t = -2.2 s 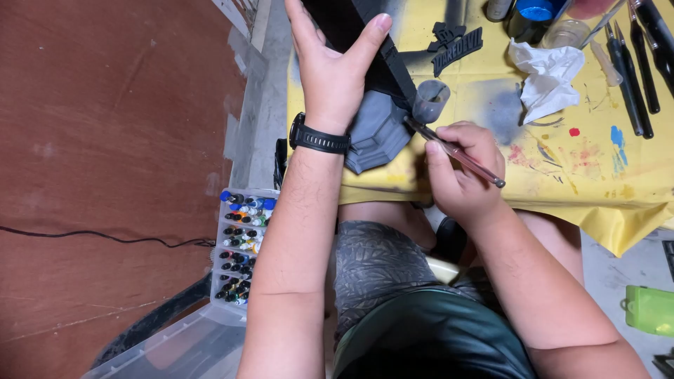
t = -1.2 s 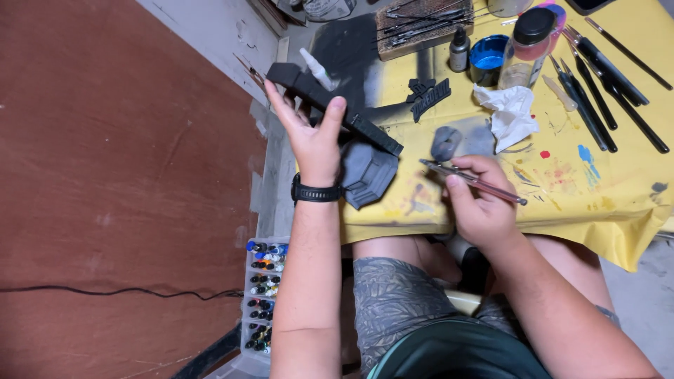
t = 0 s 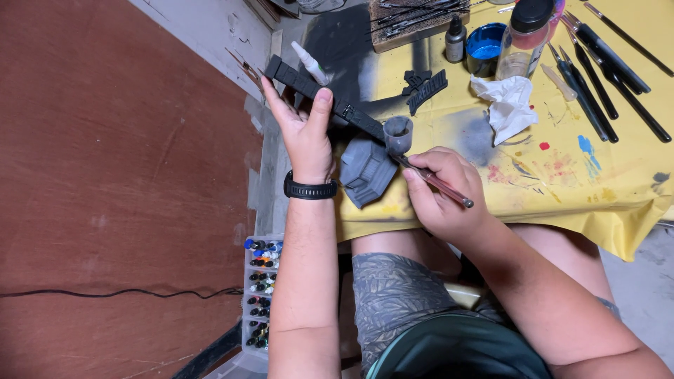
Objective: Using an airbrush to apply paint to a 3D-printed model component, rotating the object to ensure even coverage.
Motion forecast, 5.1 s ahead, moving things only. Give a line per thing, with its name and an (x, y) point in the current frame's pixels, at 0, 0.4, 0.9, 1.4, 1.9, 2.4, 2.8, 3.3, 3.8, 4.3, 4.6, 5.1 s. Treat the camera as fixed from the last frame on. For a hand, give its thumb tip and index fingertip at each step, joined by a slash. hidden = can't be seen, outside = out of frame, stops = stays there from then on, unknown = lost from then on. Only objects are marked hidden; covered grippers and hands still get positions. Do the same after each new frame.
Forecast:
black brick wall model with gray octagonal base: (349, 120) (345, 120) (338, 104) (345, 112) (345, 103) (345, 105) stops
airbrush with red handle and paint cup: (421, 173) (444, 176) (450, 168) (440, 171) (432, 166) (428, 159) (422, 162) (411, 175) (427, 158) (434, 159) (432, 157) (420, 170)
left hand: (322, 93)/(263, 79) (328, 95)/(249, 83) (371, 95)/(274, 74) (324, 111)/(318, 94) (320, 110)/(316, 97) (322, 113)/(315, 98) (322, 113)/(315, 98) (322, 113)/(315, 99) (322, 113)/(314, 98) (322, 116)/(312, 113) stops
right hand: (409, 172)/(416, 160) (435, 178)/(441, 159) (442, 168)/(444, 153) (433, 170)/(432, 157) (423, 159)/(424, 147) (417, 158)/(424, 145) (413, 163)/(422, 150) (403, 176)/(411, 163) (417, 159)/(426, 146) (426, 160)/(433, 142) (424, 158)/(433, 145) (411, 171)/(421, 158)

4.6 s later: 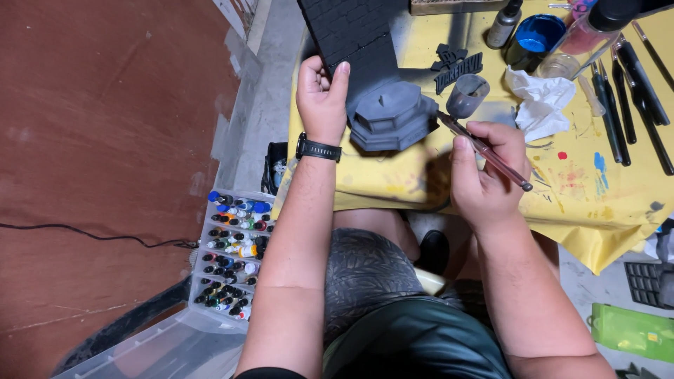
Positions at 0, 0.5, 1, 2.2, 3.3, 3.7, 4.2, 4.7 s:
black brick wall model with gray octagonal base: (371, 61) (371, 63) (371, 63) (344, 75) (356, 78) stops
airbrush with red handle and paint cup: (474, 141) (457, 152) (461, 148) (494, 147) (484, 151) (487, 149) (476, 151) (471, 154)
left hand: (344, 66)/(333, 63) (344, 66)/(333, 63) (344, 67)/(333, 63) (342, 103)/(318, 109) (363, 110)/(348, 69) (360, 105)/(351, 73) (354, 86)/(352, 67) (355, 87)/(354, 66)
right hand: (464, 140)/(478, 128) (446, 152)/(462, 140) (450, 148)/(466, 137) (488, 143)/(497, 130) (479, 150)/(486, 139) (480, 148)/(488, 137) (470, 150)/(480, 135) (462, 152)/(474, 143)

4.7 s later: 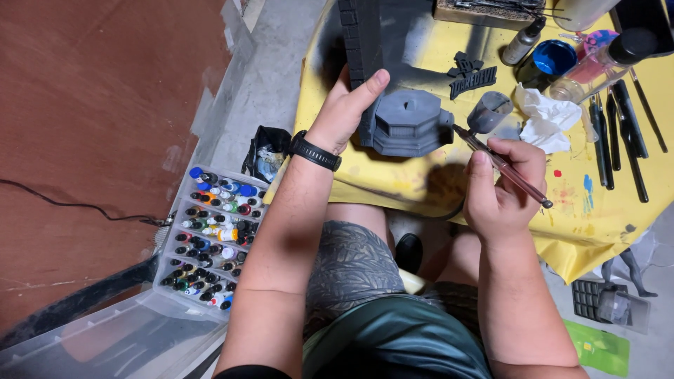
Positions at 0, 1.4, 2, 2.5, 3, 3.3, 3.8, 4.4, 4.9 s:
black brick wall model with gray octagonal base: (377, 67) (397, 71) (397, 82) (399, 80) (399, 81) (400, 81) (399, 81) (395, 83) (391, 83)
airbrush with red handle and paint cup: (491, 156) (471, 175) (469, 174) (468, 175) (471, 175) (473, 175) (478, 174) (491, 178) (471, 178)
left hand: (382, 74)/(378, 54) (408, 66)/(370, 43) (415, 76)/(368, 47) (418, 78)/(368, 44) (419, 81)/(369, 43) (419, 79)/(371, 41) (418, 81)/(367, 44) (402, 82)/(381, 42) (390, 80)/(384, 55)
right hand: (483, 154)/(496, 146) (461, 172)/(470, 159) (459, 170)/(470, 158) (458, 172)/(471, 162) (461, 173)/(476, 163) (462, 173)/(478, 163) (468, 171)/(484, 162) (483, 176)/(496, 162) (462, 175)/(473, 166)

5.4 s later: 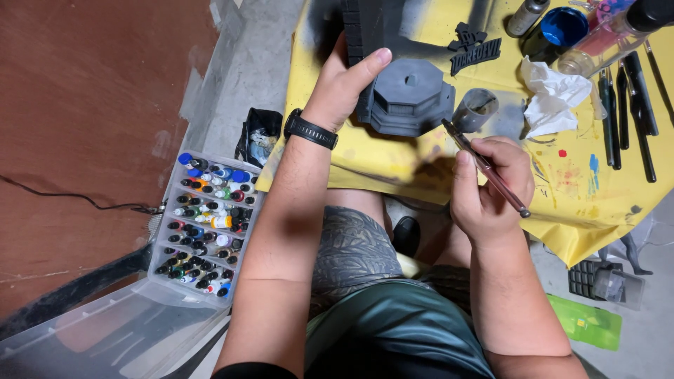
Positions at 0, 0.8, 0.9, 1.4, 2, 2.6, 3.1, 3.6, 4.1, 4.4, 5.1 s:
black brick wall model with gray octagonal base: (385, 57) (381, 54) (375, 50) (371, 61) (371, 65) (372, 66) (371, 65) (370, 68) (370, 68) (370, 68) (383, 56)
airbrush with red handle and paint cup: (477, 158) (493, 159) (493, 161) (446, 177) (444, 177) (447, 174) (460, 174) (442, 177) (445, 174) (448, 171) (473, 173)
left hand: (385, 53)/(376, 25) (369, 53)/(365, 28) (353, 38)/(353, 21) (347, 37)/(347, 18) (348, 39)/(349, 20) (348, 39)/(349, 21) (343, 35)/(343, 10) (343, 37)/(342, 11) (344, 37)/(343, 11) (342, 37)/(342, 12) (364, 27)/(375, 2)
right hand: (467, 155)/(480, 145) (484, 157)/(503, 139) (484, 159)/(500, 144) (437, 172)/(445, 160) (432, 171)/(444, 163) (436, 168)/(449, 160) (450, 172)/(461, 156) (433, 175)/(445, 165) (435, 171)/(447, 160) (438, 168)/(449, 157) (460, 168)/(468, 154)

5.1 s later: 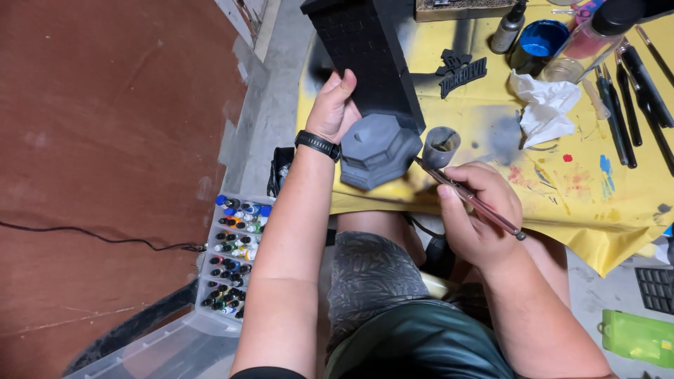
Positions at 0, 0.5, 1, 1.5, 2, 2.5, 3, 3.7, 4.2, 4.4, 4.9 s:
black brick wall model with gray octagonal base: (373, 93) (373, 92) (372, 94) (372, 93) (364, 83) (355, 74) (368, 71) (382, 85) stops
airbrush with red handle and paint cup: (459, 191) (451, 188) (449, 186) (453, 181) (498, 152) (497, 151) (488, 154) (474, 148) (459, 135) (461, 132) (459, 126)
left hand: (351, 72)/(359, 50) (353, 72)/(360, 49) (353, 73)/(359, 50) (354, 74)/(360, 52) (338, 69)/(345, 46) (329, 70)/(323, 46) (352, 77)/(338, 54) (360, 85)/(352, 62) stops
right hand: (447, 186)/(452, 173) (437, 181)/(445, 172) (437, 180)/(444, 173) (443, 175)/(451, 169) (494, 149)/(502, 136) (489, 147)/(497, 135) (483, 151)/(489, 138) (469, 143)/(472, 130) (450, 133)/(455, 120) (451, 130)/(455, 118) (449, 125)/(456, 116)

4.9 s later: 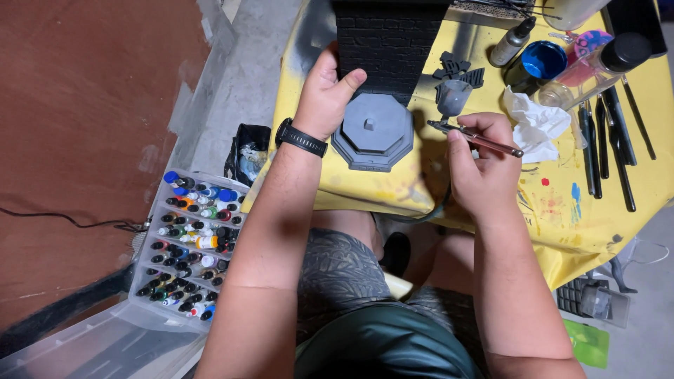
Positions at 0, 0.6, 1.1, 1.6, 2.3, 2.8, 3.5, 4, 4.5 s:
airbrush with red handle and paint cup: (465, 135) (465, 132) (464, 137) (464, 144) (462, 157) (459, 164) (447, 172) (442, 178) (473, 167)
right hand: (456, 132)/(463, 124) (457, 129)/(464, 120) (457, 134)/(464, 125) (456, 141)/(463, 132) (452, 154)/(461, 147) (450, 161)/(459, 153) (440, 172)/(447, 163) (433, 177)/(441, 168) (466, 163)/(473, 151)

